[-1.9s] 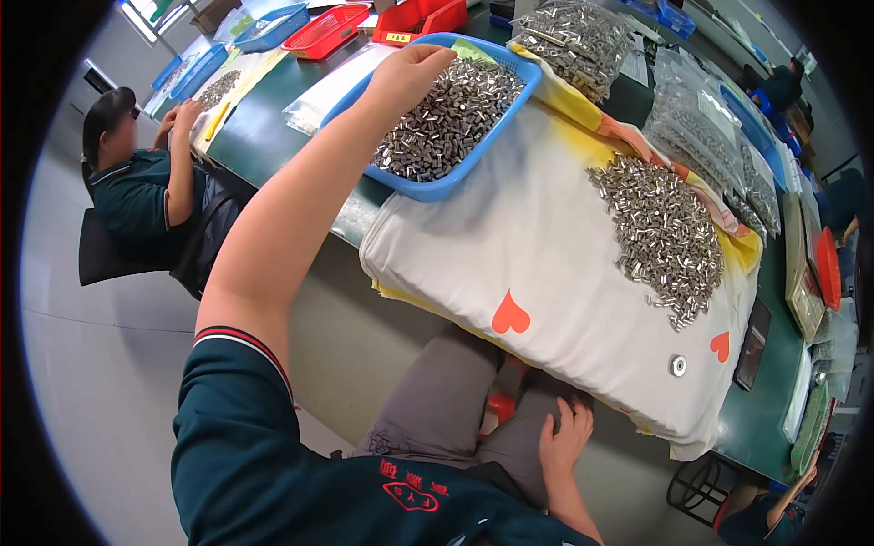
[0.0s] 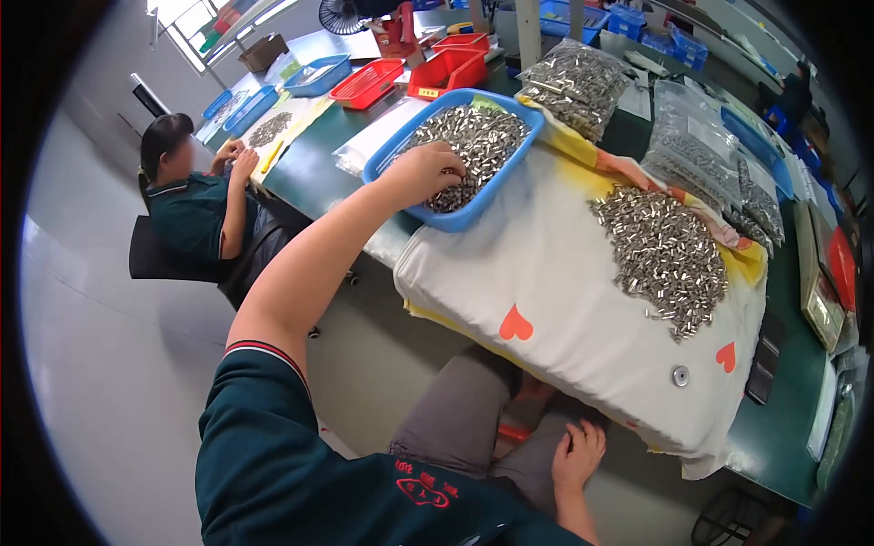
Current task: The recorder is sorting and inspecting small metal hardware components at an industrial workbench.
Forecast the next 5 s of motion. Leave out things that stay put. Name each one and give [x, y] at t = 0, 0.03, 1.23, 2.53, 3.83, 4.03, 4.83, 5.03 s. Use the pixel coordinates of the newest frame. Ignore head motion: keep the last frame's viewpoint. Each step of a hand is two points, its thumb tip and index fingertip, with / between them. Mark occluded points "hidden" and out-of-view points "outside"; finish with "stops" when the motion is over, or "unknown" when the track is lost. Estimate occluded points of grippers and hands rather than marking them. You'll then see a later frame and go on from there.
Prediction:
left hand: [461, 177]/[464, 171] [466, 175]/[469, 170] [443, 144]/[439, 139] [407, 380]/[416, 386] [297, 349]/[368, 303] outside [643, 401]/[661, 386] [674, 388]/[677, 384]
right hand: [572, 439]/[576, 429] [571, 438]/[575, 428] [573, 442]/[574, 433] [587, 476]/[579, 474] [612, 494]/[632, 452] outside/[609, 515] [699, 394]/[707, 375] [708, 371]/[711, 357]

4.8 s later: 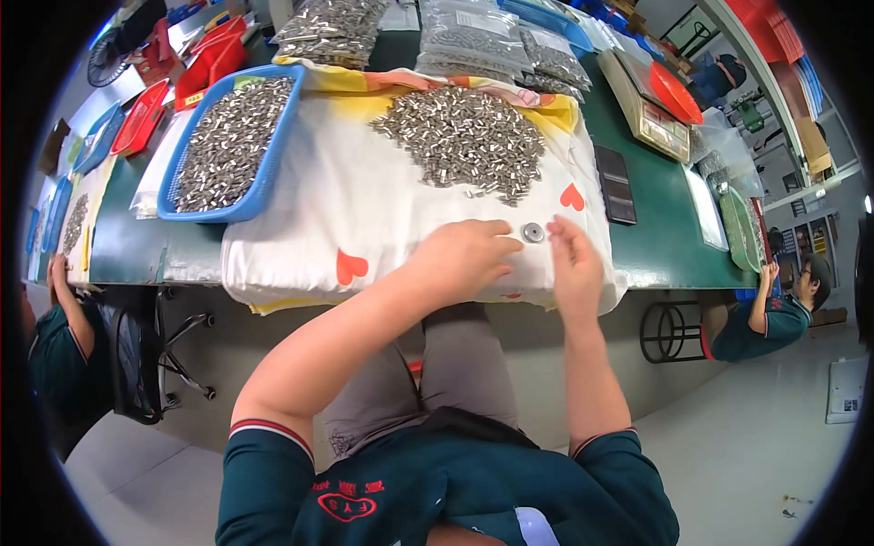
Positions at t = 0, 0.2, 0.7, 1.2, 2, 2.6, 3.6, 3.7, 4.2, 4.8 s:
round metal ring gauge: [533, 232] [518, 226] [478, 210] [435, 194] [396, 172] [406, 177] stops
small metal sleeve: hidden hidden hidden hidden [392, 159] hidden hidden hidden hidden [353, 211]
left hand: [504, 269]/[514, 248] [530, 246]/[532, 241] [459, 217]/[465, 204] [427, 189]/[439, 181] [389, 175]/[397, 156] [400, 185]/[408, 167] [392, 172]/[401, 159] [394, 175]/[404, 159] [400, 186]/[406, 168] [402, 180]/[409, 167]
right hand: [556, 238]/[555, 219] [556, 217]/[552, 204] [541, 226]/[539, 216] [504, 206]/[504, 204] [411, 171]/[406, 165] [418, 179]/[415, 171] [426, 180]/[423, 170] [423, 173]/[419, 165] [416, 179]/[415, 173] [424, 165]/[424, 159]

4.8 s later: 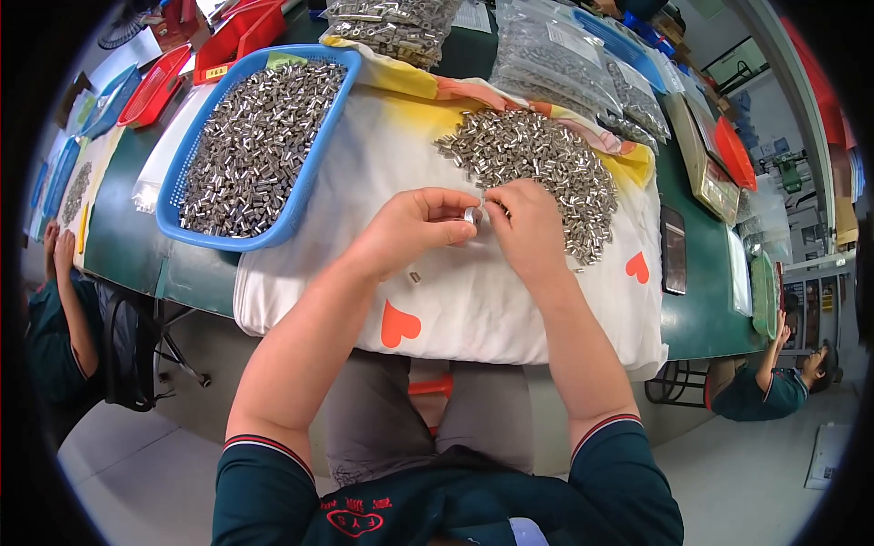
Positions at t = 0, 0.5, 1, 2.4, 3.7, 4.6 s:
round metal ring gauge: [472, 217] [475, 223] [470, 208] [466, 208] stops
small metal sleeve: hidden hidden [480, 207] hidden [450, 263] [450, 263]
left hand: [470, 226]/[477, 207] [469, 237]/[477, 213] [461, 219]/[468, 195] [462, 219]/[469, 195] [459, 216]/[464, 195] [458, 210]/[460, 191]
right hand: [492, 205]/[493, 197] [489, 208]/[489, 200] [490, 210]/[487, 199] [479, 192]/[487, 191] [481, 178]/[485, 180] [474, 211]/[477, 206]

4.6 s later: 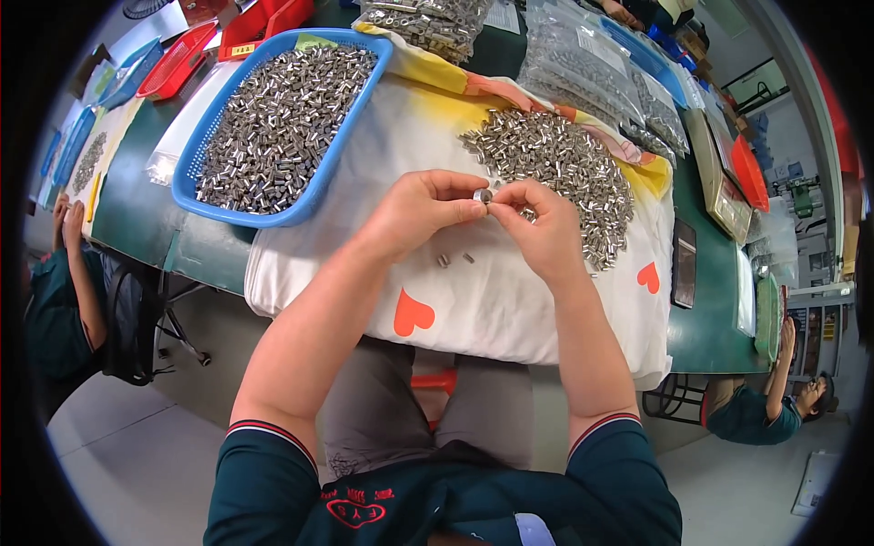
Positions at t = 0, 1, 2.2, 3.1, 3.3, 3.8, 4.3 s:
round metal ring gauge: [483, 198] [479, 197] [490, 228] [479, 197] stops
left hand: [480, 205]/[483, 187] [476, 205]/[481, 186] [487, 239]/[493, 220] [475, 209]/[477, 189] [473, 206]/[475, 187] [475, 210]/[479, 191] [478, 209]/[483, 190]
right hand: [497, 207]/[499, 202] [498, 206]/[497, 200] [505, 185]/[501, 182] [496, 207]/[498, 200] [493, 211]/[494, 203] [517, 191]/[516, 182] [506, 198]/[508, 198]

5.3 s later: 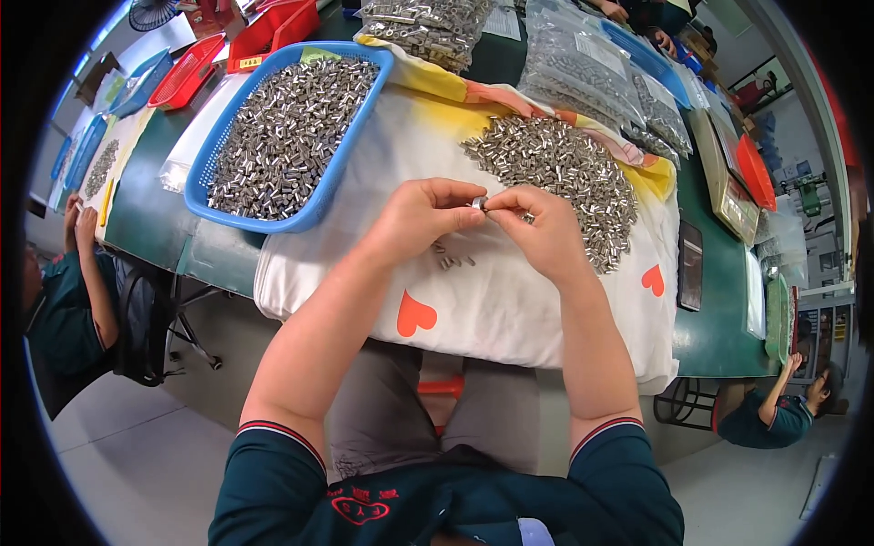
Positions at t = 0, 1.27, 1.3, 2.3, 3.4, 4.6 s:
right hand: [497, 212]/[496, 204] [494, 212]/[492, 201] [494, 212]/[492, 202] [494, 215]/[493, 205] [494, 210]/[491, 201] [516, 202]/[520, 202]

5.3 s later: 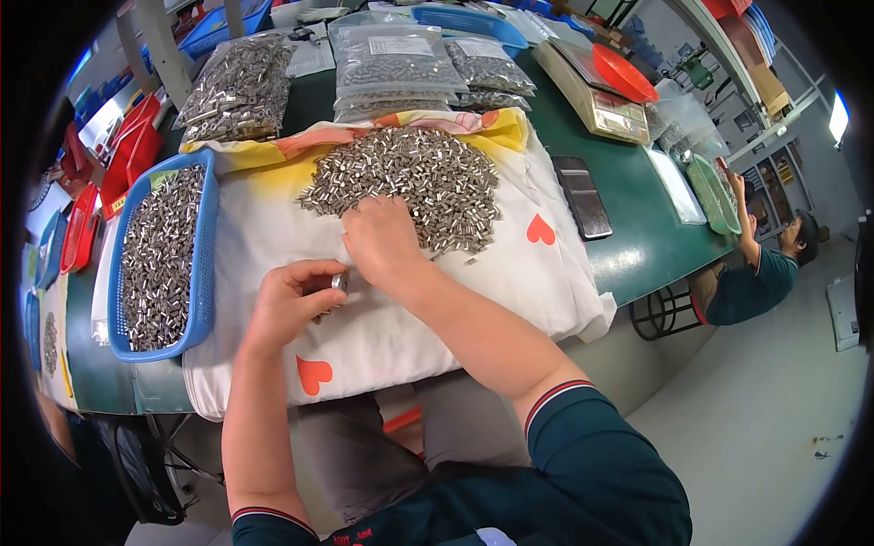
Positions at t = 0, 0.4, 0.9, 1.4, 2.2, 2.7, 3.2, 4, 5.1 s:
round metal ring gauge: [340, 281] [305, 249] [319, 250] [324, 248] [333, 259] [329, 253] stops
left hand: [340, 299]/[343, 275] [300, 257]/[302, 235] [314, 258]/[315, 233] [327, 260]/[325, 236] stops
right hand: [347, 234]/[356, 231] [321, 256]/[325, 249] [336, 254]/[333, 247] [337, 251]/[334, 246] [388, 238]/[379, 235] [376, 246]/[372, 246] [342, 252]/[337, 247] [368, 223]/[366, 216] [343, 253]/[342, 250]

